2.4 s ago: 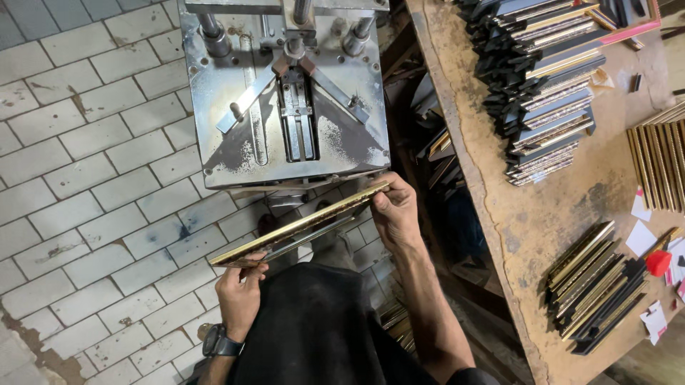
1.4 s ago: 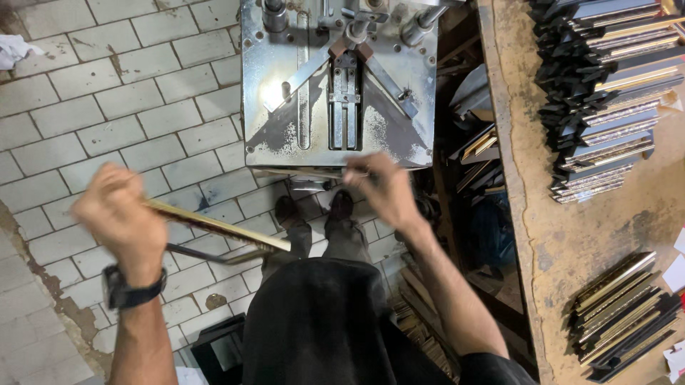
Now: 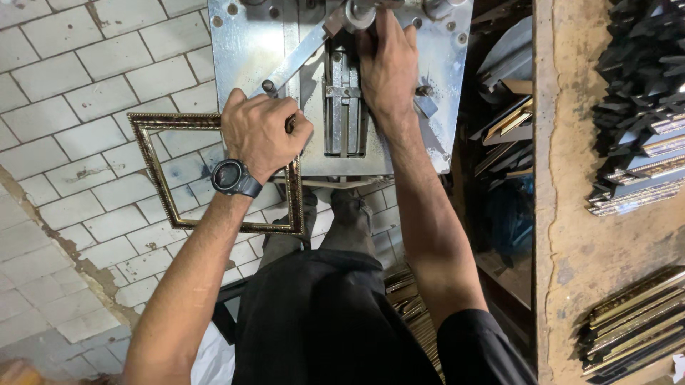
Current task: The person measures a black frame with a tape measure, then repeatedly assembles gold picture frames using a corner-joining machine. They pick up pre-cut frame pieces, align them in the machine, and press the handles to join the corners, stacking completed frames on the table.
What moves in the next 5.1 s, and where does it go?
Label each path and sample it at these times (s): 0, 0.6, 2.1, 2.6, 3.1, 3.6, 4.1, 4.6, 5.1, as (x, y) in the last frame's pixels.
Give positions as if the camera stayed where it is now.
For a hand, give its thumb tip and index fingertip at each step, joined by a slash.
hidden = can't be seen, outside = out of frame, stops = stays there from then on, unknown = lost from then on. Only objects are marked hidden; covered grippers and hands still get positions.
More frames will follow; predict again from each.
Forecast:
gold picture frame: (219, 173) (219, 183) (222, 175) (223, 189) (226, 178) (228, 178) (226, 179) (246, 176) (276, 176)
left hand: (296, 111)/(289, 125) (290, 120)/(284, 133) (292, 106)/(284, 117) (295, 117)/(290, 125) (293, 107)/(286, 114) (295, 106)/(289, 113) (292, 106)/(286, 113) (311, 104)/(303, 101) (333, 112)/(321, 112)
right hand: (362, 29)/(373, 8) (364, 38)/(368, 40) (378, 122)/(382, 121) (378, 127)/(380, 128) (363, 54)/(364, 38) (355, 29)/(362, 22) (399, 33)/(382, 25) (401, 1)/(393, 10) outside/(331, 3)

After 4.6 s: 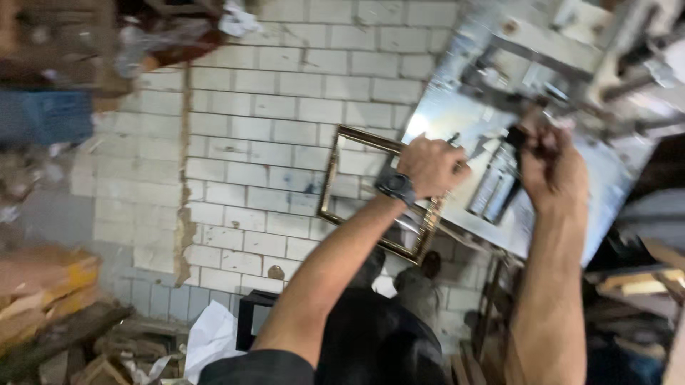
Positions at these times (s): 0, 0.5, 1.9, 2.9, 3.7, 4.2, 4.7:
gold picture frame: (383, 195) (396, 209) (352, 188) (395, 195) (393, 193) (401, 192) (404, 201)
left hand: (468, 164)/(459, 160) (477, 179)/(462, 176) (429, 148)/(419, 142) (474, 170)/(461, 173) (471, 170)/(460, 173) (477, 165)/(467, 170) (482, 167)/(472, 170)
right hand: (565, 126)/(557, 129) (515, 98)/(507, 107) (506, 95)/(534, 94) (517, 137)/(583, 143) (520, 124)/(571, 112) (542, 123)/(615, 103) (513, 332)/(517, 298)

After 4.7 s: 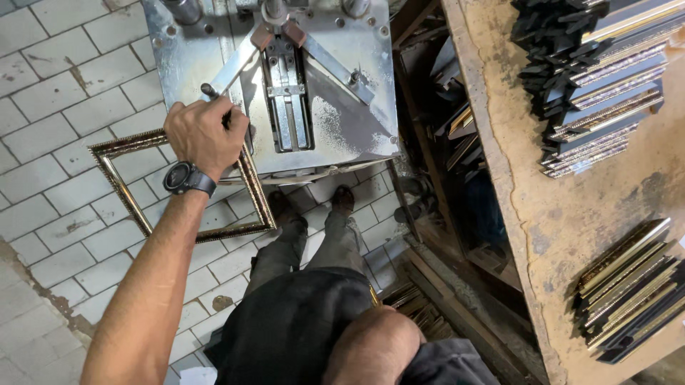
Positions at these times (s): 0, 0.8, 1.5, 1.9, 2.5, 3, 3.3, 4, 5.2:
gold picture frame: (184, 187) (184, 184) (294, 163) (288, 141) (288, 134) (288, 136) (284, 132) (298, 165) (407, 264)
left hand: (235, 106)/(230, 114) (232, 106)/(227, 115) (265, 141)/(248, 114) (253, 109)/(247, 88) (256, 103)/(249, 87) (255, 100)/(252, 85) (252, 93)/(249, 77) (265, 156)/(247, 138) (388, 259)/(387, 241)
right hand: (262, 264)/(257, 229) (240, 338)/(231, 285) (330, 123)/(331, 106) (324, 101)/(326, 85) (323, 94)/(324, 80) (318, 94)/(322, 83) (315, 87)/(320, 74) (329, 140)/(334, 119) (418, 275)/(420, 260)

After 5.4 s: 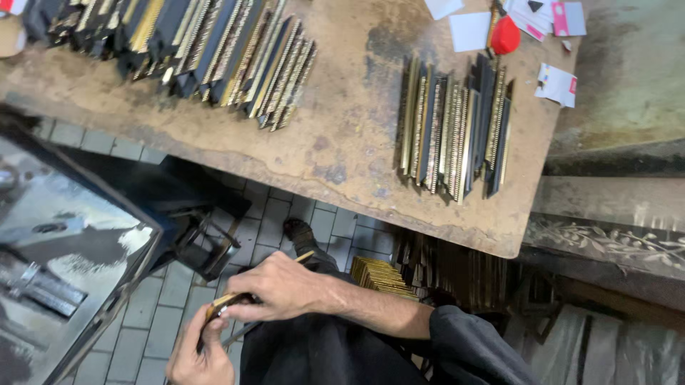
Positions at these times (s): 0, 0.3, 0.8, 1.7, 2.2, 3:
gold picture frame: (233, 305) (246, 302) (240, 305) (194, 308) (177, 328) (135, 372)
left hand: (217, 319)/(210, 311) (230, 314)/(223, 304) (228, 307)/(227, 293) (167, 336)/(166, 322) (146, 334)/(145, 320) (105, 379)/(93, 368)
right hand: (231, 319)/(238, 303) (246, 308)/(251, 295) (249, 299)/(256, 287) (217, 235)/(212, 230) (190, 266)/(184, 259) (154, 326)/(173, 309)

